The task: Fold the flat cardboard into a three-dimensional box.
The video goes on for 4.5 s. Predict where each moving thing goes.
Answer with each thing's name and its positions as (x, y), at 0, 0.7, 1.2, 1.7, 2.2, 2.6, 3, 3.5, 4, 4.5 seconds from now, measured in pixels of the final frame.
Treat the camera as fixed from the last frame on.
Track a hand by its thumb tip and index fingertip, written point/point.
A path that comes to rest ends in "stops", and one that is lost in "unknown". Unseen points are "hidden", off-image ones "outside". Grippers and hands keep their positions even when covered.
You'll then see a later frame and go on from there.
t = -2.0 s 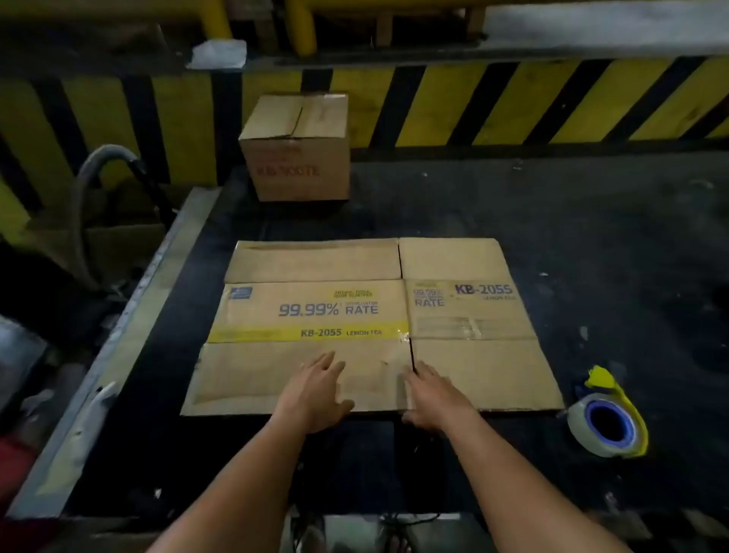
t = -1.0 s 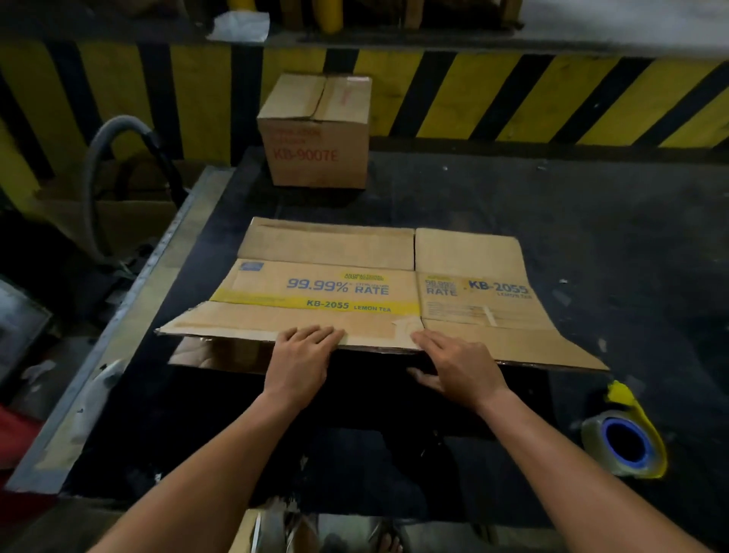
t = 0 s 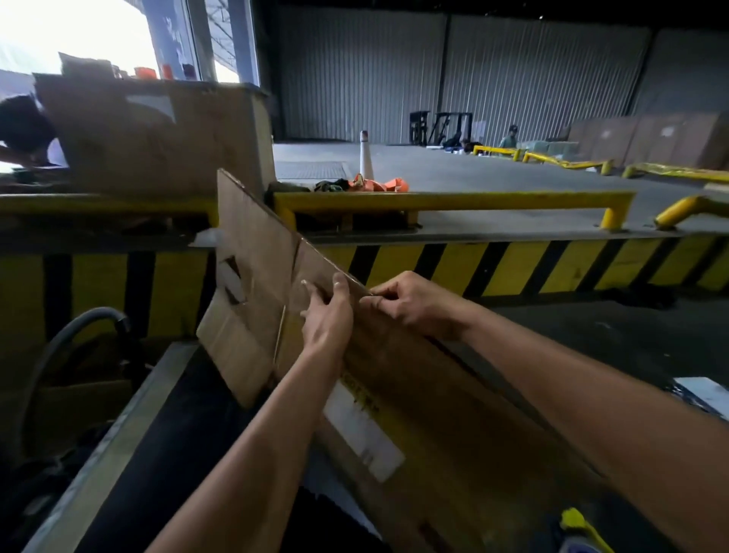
brown KB-2055 cardboard box: (387, 399) (358, 447) (336, 455) (323, 443) (320, 443) (334, 438) (342, 434) (324, 396) (334, 414) (325, 394)
left hand: (334, 272)/(309, 281) (335, 327)/(329, 334) (315, 334)/(324, 350) (294, 334)/(300, 332) (290, 335)/(296, 322) (295, 330)/(285, 318) (321, 372)/(292, 316) (227, 328)/(186, 291) (258, 342)/(252, 312) (233, 319)/(241, 308)
right hand: (361, 299)/(358, 310) (340, 335)/(344, 374) (321, 345)/(315, 363) (332, 349)/(330, 325) (316, 352)/(323, 318) (332, 365)/(331, 327) (341, 355)/(329, 323) (414, 321)/(393, 290) (408, 354)/(406, 316) (396, 338)/(383, 280)

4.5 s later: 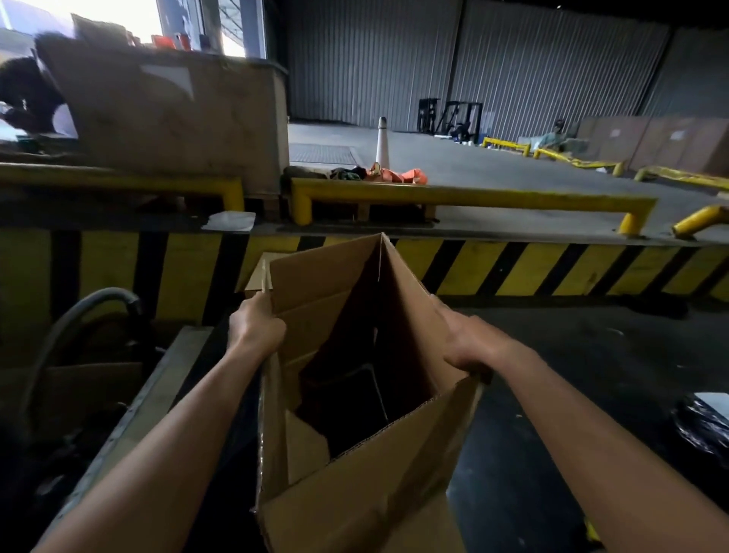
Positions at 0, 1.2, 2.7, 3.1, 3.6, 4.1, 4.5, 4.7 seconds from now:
brown KB-2055 cardboard box: (364, 399) (390, 420) (373, 465) (370, 476) (363, 472) (379, 454) (369, 444) (362, 434)
left hand: (275, 318)/(281, 306) (287, 340)/(280, 297) (289, 427)/(276, 371) (294, 422)/(289, 375) (278, 415)/(277, 363) (299, 407)/(301, 356) (309, 397)/(303, 351) (303, 394)/(285, 347)
right hand: (448, 349)/(433, 286) (497, 386)/(475, 318) (457, 418)/(454, 371) (406, 455)/(401, 415) (369, 481)/(386, 440) (377, 487)/(394, 460) (360, 411)/(377, 389) (344, 342)/(358, 313)

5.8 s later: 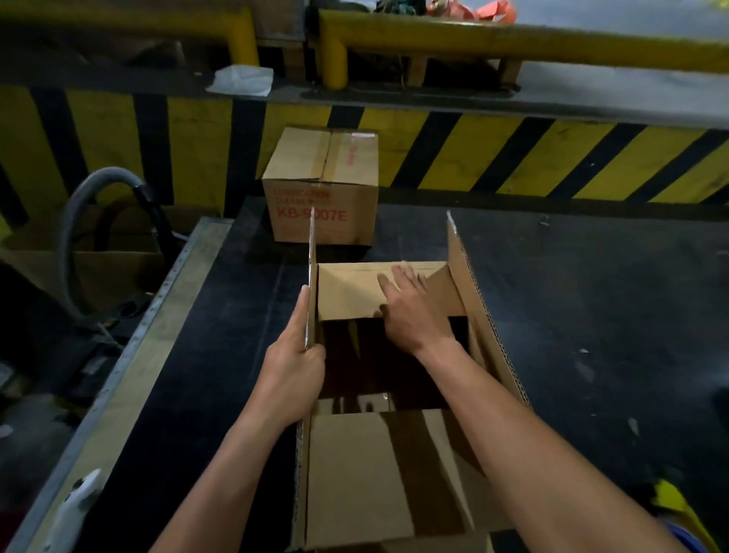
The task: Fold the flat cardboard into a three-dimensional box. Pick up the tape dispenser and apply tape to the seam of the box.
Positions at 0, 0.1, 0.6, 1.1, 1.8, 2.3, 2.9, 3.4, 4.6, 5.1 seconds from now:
brown KB-2055 cardboard box: (399, 399) (405, 404) (414, 419) (406, 413) (413, 400) (404, 395) (399, 414) (403, 437) stops
yellow and blue tape dispenser: (681, 526) (681, 526) (681, 526) (681, 526) (681, 526) (681, 526) (681, 526) (681, 526) (668, 540) (672, 540)
left hand: (325, 340)/(308, 278) (327, 339)/(309, 278) (344, 345)/(324, 289) (391, 347)/(382, 321) (406, 298)/(396, 261) (368, 298)/(344, 258) (310, 375)/(260, 353) (326, 417)/(260, 406) (573, 456)/(541, 402) (567, 451)/(531, 397)
right hand: (387, 306)/(381, 271) (427, 298)/(407, 256) (453, 332)/(456, 300) (442, 393)/(445, 365) (392, 463)/(447, 429) (451, 458)/(544, 448) (511, 406)/(541, 379) (515, 396)/(537, 363) outside/(711, 522) (701, 538)/(691, 532)

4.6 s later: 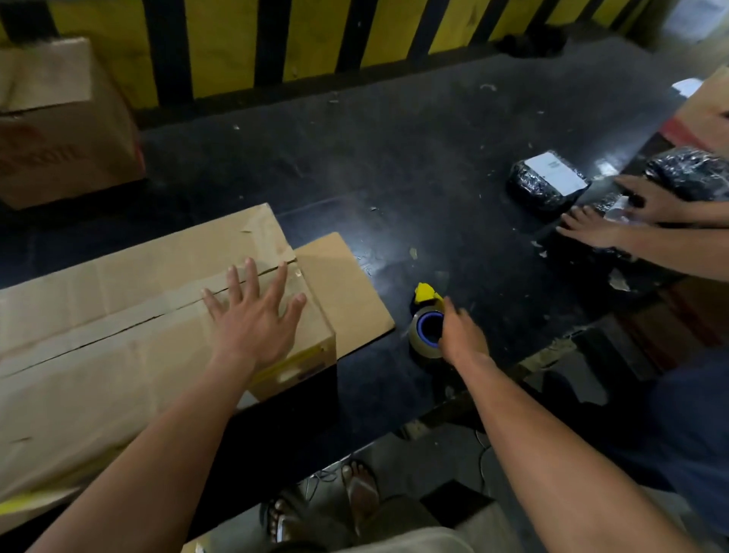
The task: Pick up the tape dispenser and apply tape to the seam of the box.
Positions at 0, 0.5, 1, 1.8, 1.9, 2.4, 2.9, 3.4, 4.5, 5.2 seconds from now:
yellow and blue tape dispenser: (429, 324) (422, 322) (264, 258) (31, 321) (27, 321) outside outside outside outside (32, 336)
left hand: (301, 292)/(282, 261) (294, 290)/(271, 259) (155, 324)/(142, 298) outside outside outside outside outside outside outside
right hand: (449, 336)/(451, 297) (433, 311)/(432, 310) (281, 251)/(261, 212) (19, 331)/(8, 278) (16, 331)/(2, 280) outside outside outside outside (36, 343)/outside

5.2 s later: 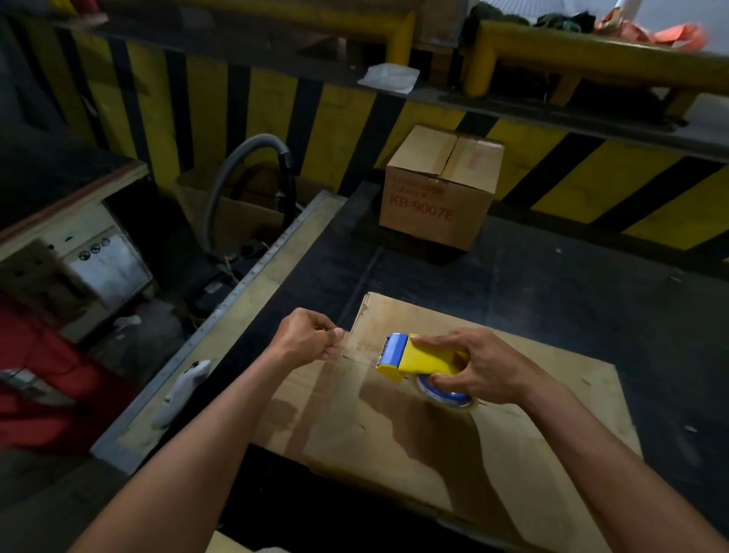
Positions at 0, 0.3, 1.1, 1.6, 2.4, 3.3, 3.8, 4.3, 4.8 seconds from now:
yellow and blue tape dispenser: (427, 367) (425, 366) (428, 374) (428, 370) (430, 372) (429, 373) (427, 373) (435, 373) (461, 390)
left hand: (339, 329)/(339, 337) (338, 335)/(338, 342) (341, 336)/(340, 346) (339, 341)/(338, 352) (340, 335)/(341, 346) (345, 344)/(333, 350) (350, 350)/(356, 338) (370, 377)/(362, 341) (390, 388)/(387, 352)
right hand: (427, 375)/(416, 329) (425, 375)/(414, 330) (427, 384)/(417, 337) (427, 378)/(414, 334) (430, 377)/(415, 333) (425, 378)/(413, 335) (424, 376)/(411, 335) (434, 377)/(415, 335) (452, 385)/(437, 344)

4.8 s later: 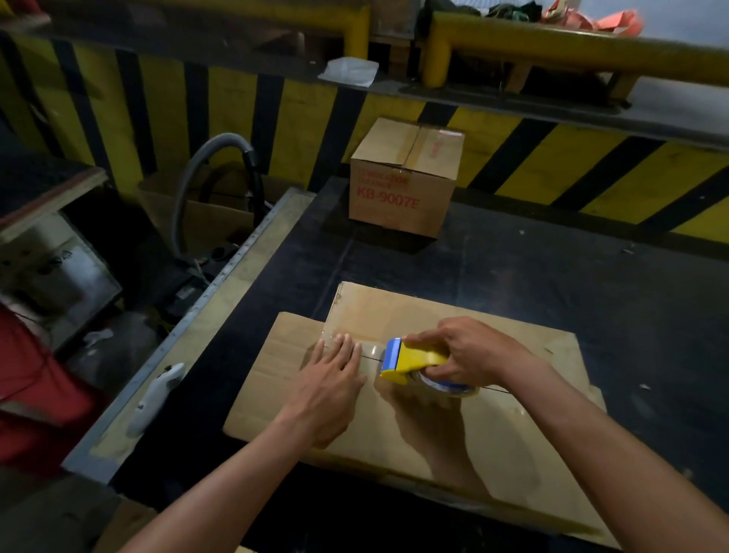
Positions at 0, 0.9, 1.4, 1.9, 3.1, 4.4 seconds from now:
yellow and blue tape dispenser: (426, 366) (479, 373) (479, 376) (481, 378) (547, 388) (621, 408)
left hand: (360, 372)/(358, 338) (377, 375)/(375, 339) (422, 390)/(403, 351) (423, 391)/(402, 346) (486, 408)/(454, 360) (529, 407)/(500, 362)
right hand: (417, 362)/(403, 325) (476, 372)/(455, 335) (474, 372)/(453, 336) (477, 374)/(455, 337) (542, 384)/(513, 344) (617, 405)/(584, 365)

